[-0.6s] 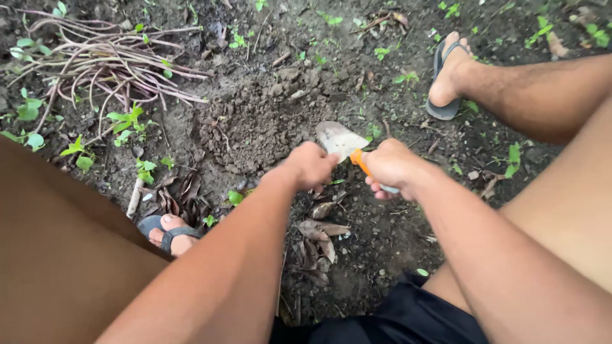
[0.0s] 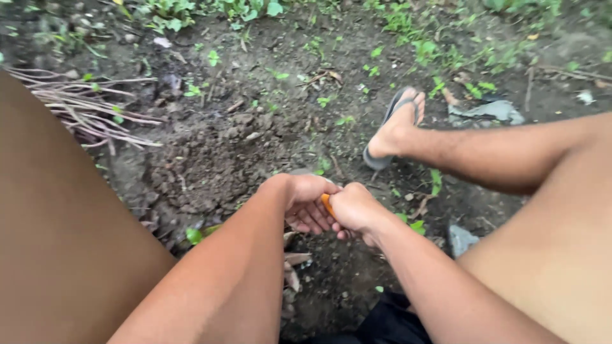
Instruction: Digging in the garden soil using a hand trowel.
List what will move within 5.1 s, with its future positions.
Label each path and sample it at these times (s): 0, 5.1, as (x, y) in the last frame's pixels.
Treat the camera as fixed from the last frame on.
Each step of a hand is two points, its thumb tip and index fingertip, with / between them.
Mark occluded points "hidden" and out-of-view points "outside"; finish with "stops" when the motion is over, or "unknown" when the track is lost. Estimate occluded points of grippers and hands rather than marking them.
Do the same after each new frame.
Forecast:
hand trowel with orange handle: (326, 198) (298, 127)
left hand: (342, 190)/(332, 223) (311, 129)/(308, 148)

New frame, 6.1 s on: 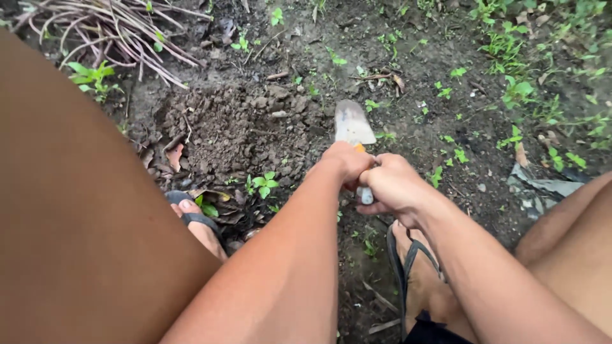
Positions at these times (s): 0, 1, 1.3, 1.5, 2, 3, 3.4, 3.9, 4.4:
hand trowel with orange handle: (358, 146) (305, 168) (304, 173) (303, 171) (303, 158) (293, 146) (291, 156) (294, 150) (380, 127)
small bunch of vine cuttings: hidden hidden hidden hidden hidden hidden hidden (187, 31) (346, 80)
left hand: (373, 163)/(359, 174) (245, 111)/(245, 128) (164, 83)/(168, 91) (144, 70)/(151, 71) (179, 64)/(174, 54) (162, 43)/(168, 48) (133, 44)/(143, 50) (216, 63)/(210, 51) (346, 106)/(346, 91)
right hand: (358, 178)/(351, 174) (299, 186)/(307, 173) (296, 198)/(307, 178) (299, 199)/(313, 183) (299, 187)/(315, 177) (292, 171)/(304, 171) (289, 182)/(294, 175) (291, 169)/(290, 171) (367, 138)/(366, 143)

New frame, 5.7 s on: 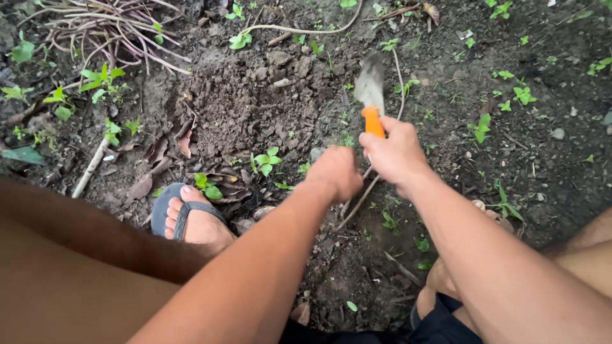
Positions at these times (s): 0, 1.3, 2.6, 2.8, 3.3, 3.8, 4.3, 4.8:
hand trowel with orange handle: (371, 111) (328, 78) (342, 86) (359, 82) (376, 98) (433, 120) (428, 151) (427, 151)
small bunch of vine cuttings: (375, 177) (357, 177) (357, 177) (357, 177) (357, 177) (357, 177) (372, 155) (378, 156)
left hand: (354, 177)/(348, 166) (300, 134)/(281, 102) (302, 113)/(274, 76) (317, 88)/(293, 63) (343, 64)/(340, 67) (336, 107)/(335, 104) (354, 167)/(359, 158) (363, 182)/(364, 179)
right hand: (364, 137)/(363, 132) (335, 103)/(337, 86) (340, 104)/(354, 79) (362, 120)/(379, 88) (387, 146)/(402, 111) (422, 139)/(434, 136) (423, 158)/(425, 176) (416, 159)/(421, 178)

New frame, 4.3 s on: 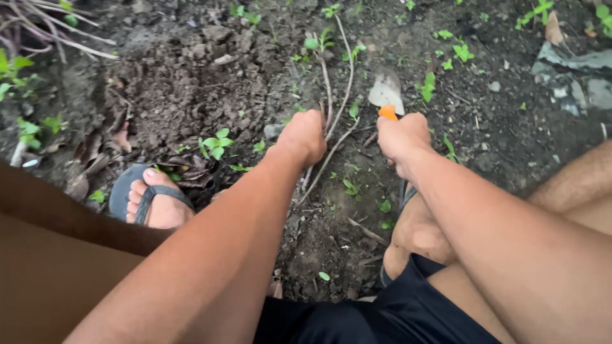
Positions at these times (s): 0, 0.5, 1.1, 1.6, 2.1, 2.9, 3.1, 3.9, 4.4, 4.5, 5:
hand trowel with orange handle: (387, 111) (386, 111) (404, 82) (354, 60) (314, 108) (306, 101) (299, 97) (290, 95) (286, 96) (286, 89) (265, 101)
small bunch of vine cuttings: (332, 122) (338, 124) (352, 138) (349, 180) (327, 186) stops
left hand: (315, 138)/(319, 129) (327, 153)/(328, 150) (331, 162)/(333, 160) (328, 179)/(331, 177) (318, 146)/(314, 138) (306, 82)/(336, 94) (309, 89)/(326, 97) (301, 95)/(325, 94) (301, 88)/(322, 115) (295, 86)/(315, 114) (265, 92)/(287, 113)
right hand: (383, 119)/(387, 137) (376, 120)/(383, 140) (394, 104)/(397, 111) (363, 90)/(376, 73) (327, 115)/(327, 107) (315, 99)/(320, 85) (313, 106)/(315, 89) (303, 97)/(310, 96) (309, 100)/(314, 112) (303, 101)/(307, 112) (279, 118)/(283, 114)

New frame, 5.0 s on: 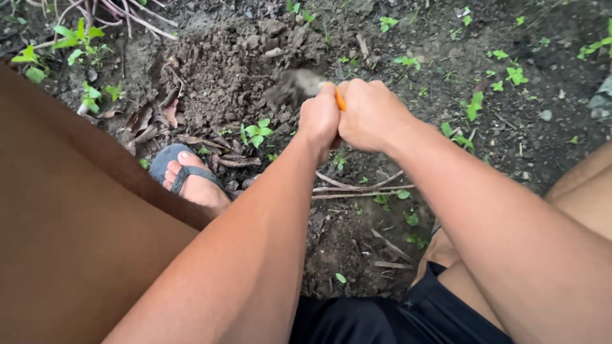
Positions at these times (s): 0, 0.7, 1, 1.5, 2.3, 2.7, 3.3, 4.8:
hand trowel with orange handle: (330, 94) (363, 105) (363, 106) (361, 113) (339, 98) (340, 105) (329, 84) (371, 95)
left hand: (330, 86)/(346, 109) (380, 94)/(379, 121) (375, 94)/(379, 119) (369, 101)/(377, 125) (353, 102)/(362, 115) (343, 107)/(355, 115) (331, 89)/(343, 100) (379, 95)/(396, 112)
right hand: (344, 112)/(346, 109) (392, 108)/(397, 119) (388, 94)/(402, 114) (379, 101)/(379, 119) (354, 91)/(362, 95) (350, 106)/(356, 113) (340, 112)/(353, 101) (388, 111)/(391, 125)

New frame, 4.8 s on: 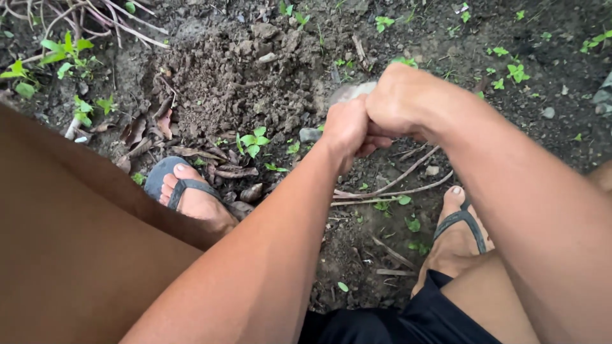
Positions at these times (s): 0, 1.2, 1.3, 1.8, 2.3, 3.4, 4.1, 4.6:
hand trowel with orange handle: (361, 97) (337, 91) (334, 90) (342, 92) (344, 79) (367, 89) (361, 87) (345, 78)
left hand: (370, 97)/(387, 113) (331, 86)/(361, 100) (334, 85)/(362, 101) (345, 86)/(361, 101) (347, 77)/(365, 92) (377, 86)/(390, 102) (369, 89)/(379, 103) (354, 74)/(371, 86)
right hand: (379, 113)/(382, 127) (334, 100)/(343, 108) (336, 94)/(341, 106) (337, 112)/(343, 106) (355, 98)/(347, 89) (378, 104)/(365, 109) (363, 109)/(366, 106) (353, 91)/(363, 88)

